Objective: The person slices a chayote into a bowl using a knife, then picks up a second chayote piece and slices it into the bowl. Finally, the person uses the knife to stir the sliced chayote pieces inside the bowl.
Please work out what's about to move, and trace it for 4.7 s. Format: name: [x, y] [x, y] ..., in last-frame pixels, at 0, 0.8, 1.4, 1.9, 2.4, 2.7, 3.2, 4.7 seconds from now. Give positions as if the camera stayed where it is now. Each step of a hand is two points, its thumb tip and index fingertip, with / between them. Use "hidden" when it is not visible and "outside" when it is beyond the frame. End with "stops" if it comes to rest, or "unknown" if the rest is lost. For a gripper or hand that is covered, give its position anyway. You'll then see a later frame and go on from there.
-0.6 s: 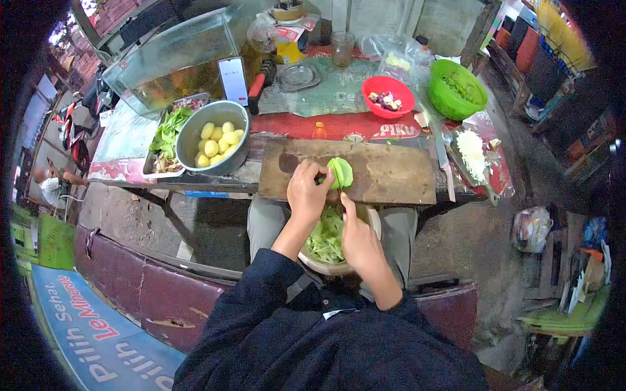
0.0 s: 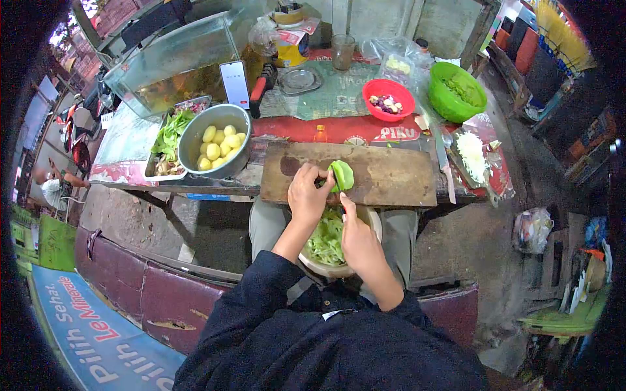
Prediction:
red-handled knife: [340, 192] [338, 196] [335, 198] [334, 202] [333, 206] [339, 218] [337, 217] [324, 219]
small green chayote piece: [333, 177] [329, 182] [326, 184] [324, 187] [323, 191] [321, 190] [320, 191] hidden
left hand: [329, 175]/[322, 176] [328, 176]/[322, 179] [327, 180]/[320, 182] [326, 181]/[320, 183] [323, 185]/[318, 187] [322, 188]/[315, 189] [321, 188]/[315, 189] [307, 193]/[303, 191]
right hand: [344, 219]/[344, 194] [341, 226]/[341, 196] [340, 224]/[340, 201] [339, 231]/[340, 201] [339, 235]/[339, 205] [347, 247]/[347, 215] [344, 245]/[345, 214] [336, 241]/[333, 220]

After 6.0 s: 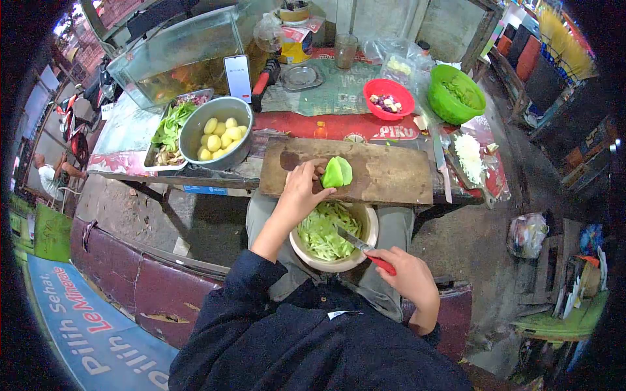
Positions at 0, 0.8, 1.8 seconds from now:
red-handled knife: [365, 247] [364, 239] [347, 215]
right hand: [379, 271]/[371, 253] [376, 259]/[369, 238] [360, 235]/[355, 216]

